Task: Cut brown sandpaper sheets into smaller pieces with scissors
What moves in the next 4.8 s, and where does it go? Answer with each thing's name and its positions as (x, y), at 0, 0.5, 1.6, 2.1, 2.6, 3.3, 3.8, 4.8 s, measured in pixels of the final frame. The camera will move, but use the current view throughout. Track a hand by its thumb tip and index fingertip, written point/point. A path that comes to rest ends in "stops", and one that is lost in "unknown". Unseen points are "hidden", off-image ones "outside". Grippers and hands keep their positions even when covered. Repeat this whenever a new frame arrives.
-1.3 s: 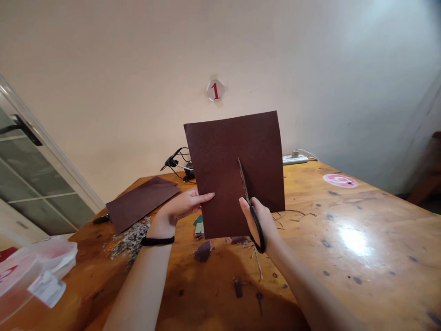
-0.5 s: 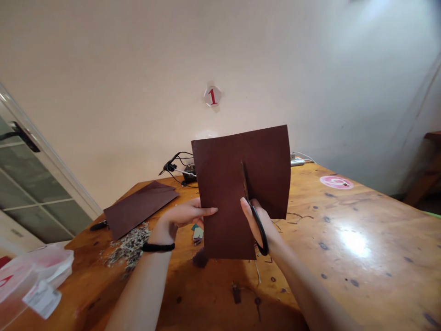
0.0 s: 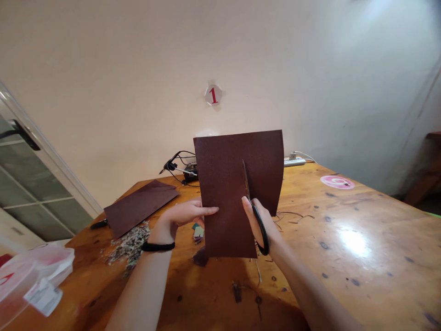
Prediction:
brown sandpaper sheet: (234, 189) (234, 190) (233, 190) (234, 190) (236, 202) stops
left hand: (219, 210)/(223, 210) (221, 212)/(222, 217) (222, 210)/(221, 217) (222, 209)/(223, 213) (219, 226)/(226, 223) (221, 232)/(221, 235) stops

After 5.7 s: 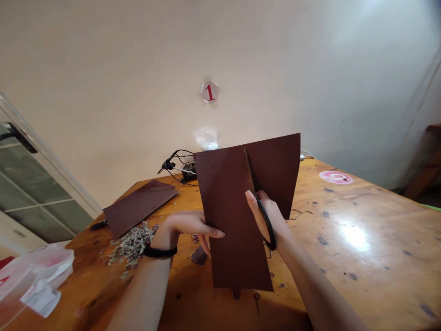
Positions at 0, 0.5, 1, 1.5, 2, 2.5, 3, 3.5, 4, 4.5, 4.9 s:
black-handled scissors: (256, 196) (256, 197) (256, 197) (256, 197) (261, 193) (262, 192) (263, 193) (263, 193) (263, 191) (268, 191) (268, 190)
brown sandpaper sheet: (238, 207) (238, 208) (237, 207) (238, 206) (240, 214) (242, 216) (243, 216) (242, 216) (242, 220) (244, 230) (244, 231)
left hand: (226, 240)/(224, 245) (226, 239)/(225, 243) (225, 238)/(228, 241) (226, 238)/(226, 243) (228, 244)/(224, 252) (234, 249)/(230, 256) (233, 246)/(235, 249) (234, 246)/(236, 248) (231, 248)/(236, 249) (235, 251)/(238, 258) (235, 253)/(234, 261)
right hand: (244, 191)/(251, 204) (244, 191)/(250, 205) (244, 192)/(251, 206) (244, 191)/(252, 207) (250, 188)/(250, 200) (250, 188)/(259, 202) (250, 188)/(257, 202) (251, 186)/(259, 203) (251, 188)/(262, 203) (257, 185)/(264, 200) (259, 182)/(266, 202)

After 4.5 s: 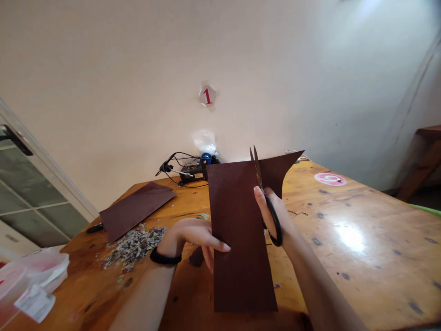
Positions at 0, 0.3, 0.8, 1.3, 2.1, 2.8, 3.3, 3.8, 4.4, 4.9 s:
black-handled scissors: (263, 193) (264, 192) (279, 187) (285, 187) (292, 188) (263, 192) (268, 190) (261, 198) (265, 198) (259, 198)
brown sandpaper sheet: (240, 232) (240, 233) (213, 195) (206, 192) (211, 190) (231, 187) (230, 182) (222, 178) (225, 177) (221, 174)
brown sandpaper strip: hidden hidden (265, 206) (265, 206) (265, 196) (236, 225) hidden hidden hidden hidden
left hand: (231, 253)/(234, 259) (232, 255)/(230, 262) (215, 216)/(215, 217) (205, 206)/(205, 205) (208, 201)/(208, 198) (222, 195)/(221, 189) (221, 191)/(217, 190) (215, 188)/(210, 187) (216, 188)/(211, 186) (213, 187)/(201, 177)
right hand: (253, 187)/(259, 202) (255, 185)/(262, 203) (271, 176)/(268, 195) unknown

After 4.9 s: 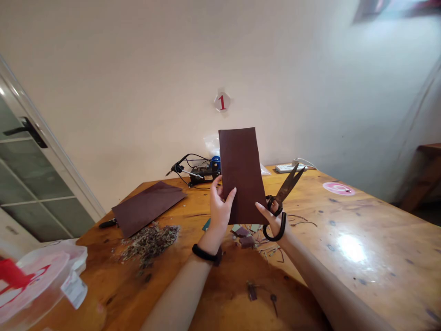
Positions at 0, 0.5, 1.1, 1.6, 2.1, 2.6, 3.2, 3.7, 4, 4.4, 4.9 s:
black-handled scissors: (279, 201) (270, 203) (288, 198) (288, 195) (297, 192) (301, 192) (321, 201) (319, 206) (307, 193) (270, 265) (230, 210)
brown sandpaper sheet: (242, 177) (236, 181) (242, 183) (248, 190) (219, 175) (213, 177) (208, 176) (205, 174) (195, 164) (181, 151) (185, 154)
brown sandpaper strip: hidden (240, 182) (246, 186) (255, 193) (264, 187) (262, 191) (286, 191) (296, 199) (306, 200) stops
left hand: (235, 188)/(221, 178) (229, 188)/(229, 188) (231, 188)/(234, 190) (236, 189)/(238, 198) (210, 179)/(210, 185) (203, 179)/(206, 184) (200, 177)/(201, 180) (197, 175)/(197, 177) (187, 170)/(190, 171) (173, 161)/(180, 164) (177, 164)/(180, 169)
right hand: (256, 202)/(257, 198) (251, 205)/(261, 206) (267, 194)/(266, 199) (265, 196)/(272, 199) (277, 192)/(287, 194) (278, 192)/(287, 193) (295, 189)/(307, 200) (302, 190)/(306, 201) (291, 184)/(296, 196) (258, 279)/(256, 276) (225, 216)/(231, 219)

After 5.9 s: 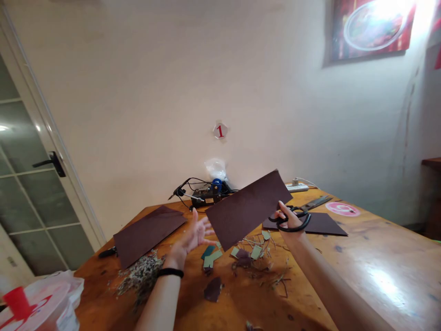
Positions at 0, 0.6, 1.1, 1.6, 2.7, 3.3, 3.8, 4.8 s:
black-handled scissors: (300, 212) (296, 207) (248, 230) (238, 243) (244, 237) (244, 243) (244, 240) (240, 248)
brown sandpaper sheet: (248, 209) (217, 193) (185, 174) (222, 191) (229, 196) (229, 196) (231, 197) (229, 202)
left hand: (195, 209)/(220, 218) (195, 203)/(192, 213) (159, 196)/(161, 202) (190, 201)/(181, 214) (200, 203)/(199, 213) (197, 203)/(200, 207) stops
right hand: (277, 201)/(288, 213) (274, 200)/(283, 211) (237, 229)/(241, 231) (225, 247)/(233, 246) (233, 236)/(238, 240) (232, 237)/(238, 243) (233, 237)/(238, 242) (229, 242)/(233, 243)

